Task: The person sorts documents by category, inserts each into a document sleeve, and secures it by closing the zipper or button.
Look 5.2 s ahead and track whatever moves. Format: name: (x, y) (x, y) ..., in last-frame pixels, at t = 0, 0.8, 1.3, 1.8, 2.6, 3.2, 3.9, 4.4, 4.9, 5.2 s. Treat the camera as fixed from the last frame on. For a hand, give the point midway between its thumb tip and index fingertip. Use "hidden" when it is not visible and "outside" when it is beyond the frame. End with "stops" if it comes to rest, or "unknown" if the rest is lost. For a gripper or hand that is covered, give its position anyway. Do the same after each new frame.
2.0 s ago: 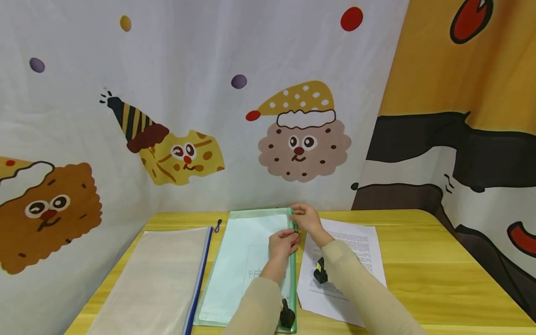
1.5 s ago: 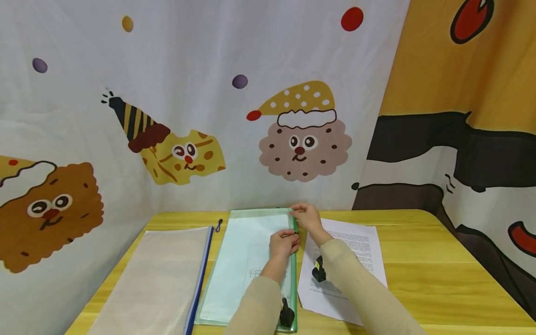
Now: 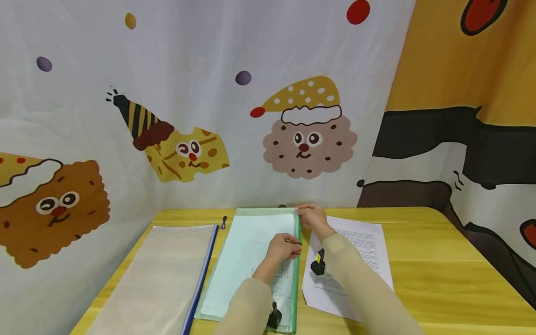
left hand: (301, 246) (298, 246) (297, 252) (293, 261) (290, 273) (287, 285) (283, 299) (281, 308) (279, 318) (278, 328)

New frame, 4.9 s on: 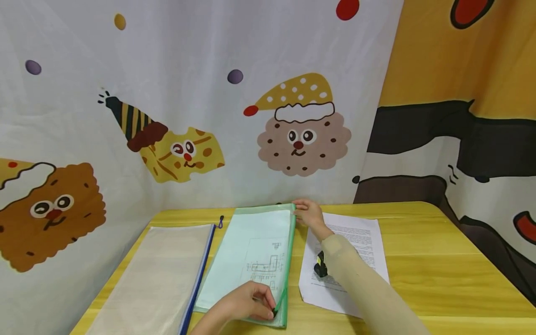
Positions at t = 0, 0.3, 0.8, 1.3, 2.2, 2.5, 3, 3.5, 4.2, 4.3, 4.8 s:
left hand: (275, 316) (273, 325) outside outside outside outside outside outside (262, 322) (264, 318) (268, 312)
right hand: (294, 207) (295, 206) (296, 206) (297, 206) (299, 208) (300, 209) (303, 210) (307, 209) (314, 207) stops

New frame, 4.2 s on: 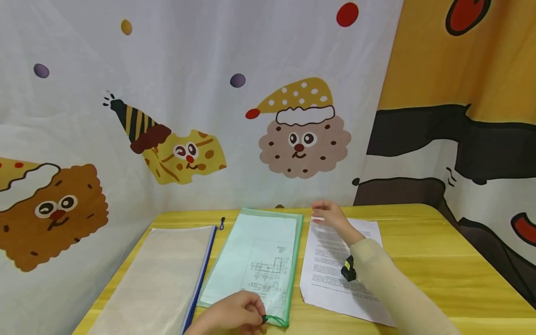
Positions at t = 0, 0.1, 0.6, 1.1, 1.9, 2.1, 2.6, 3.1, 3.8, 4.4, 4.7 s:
left hand: (264, 322) (266, 318) (270, 313) (265, 313) (235, 284) (224, 276) (200, 268) (196, 277) (197, 285) (193, 284) (189, 276)
right hand: (314, 209) (315, 209) (316, 211) (317, 211) (324, 212) (326, 214) (333, 218) (335, 220) (339, 221) (357, 225) (368, 226)

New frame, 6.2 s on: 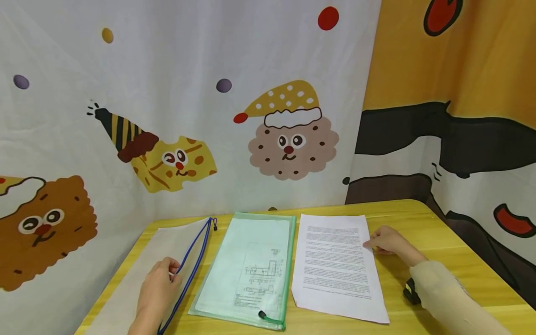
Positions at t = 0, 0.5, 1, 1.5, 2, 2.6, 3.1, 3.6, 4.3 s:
clear sleeve with blue zipper: (151, 274) (151, 274) (152, 275) (154, 274) (157, 273) (159, 274) (162, 274) (163, 274) (166, 273)
printed text sheet: (336, 263) (340, 260) (338, 249) (336, 245) (326, 248) (301, 253) (280, 260) (267, 267) (256, 269)
left hand: (176, 274) (179, 274) (179, 275) (182, 275) (186, 273) (190, 272) (192, 271) (193, 272) (197, 273)
right hand: (372, 247) (372, 240) (369, 232) (368, 226) (357, 225) (331, 226) (310, 230) (297, 234) (288, 238)

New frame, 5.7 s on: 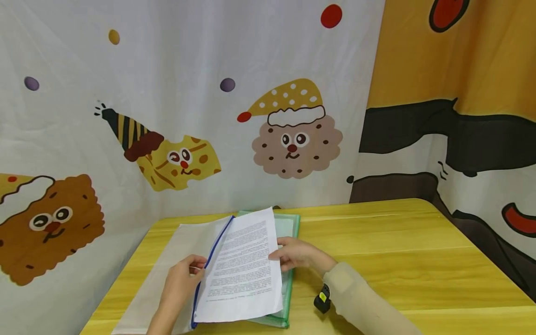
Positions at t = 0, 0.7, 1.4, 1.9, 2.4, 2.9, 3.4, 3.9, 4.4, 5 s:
clear sleeve with blue zipper: (173, 270) (174, 268) (178, 267) (177, 267) (180, 266) (181, 267) (186, 266) stops
printed text sheet: (240, 267) (233, 264) (227, 265) (225, 266) (226, 268) (226, 266) (221, 264) (216, 266) (212, 267) (197, 269)
left hand: (204, 269) (204, 266) (209, 264) (208, 264) (210, 264) (210, 264) (215, 261) stops
right hand: (266, 255) (259, 248) (251, 248) (249, 251) (249, 255) (244, 279) (234, 281) (227, 276) (239, 262) (228, 265)

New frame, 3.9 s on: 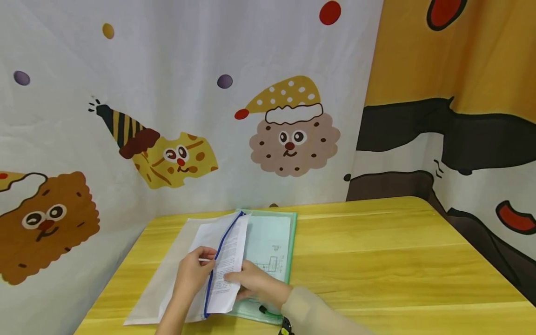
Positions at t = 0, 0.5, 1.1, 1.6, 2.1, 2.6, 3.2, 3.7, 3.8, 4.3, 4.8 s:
printed text sheet: (214, 264) (209, 265) (194, 267) (188, 268) stops
left hand: (214, 259) (214, 260) (216, 259) (216, 259) (216, 259) (216, 260) (216, 264) (216, 267) (216, 267) (216, 271) (216, 276)
right hand: (224, 274) (237, 261) (225, 263) (219, 266) (224, 255) (246, 219) (252, 206) (249, 209) (249, 209) (246, 217) (244, 221)

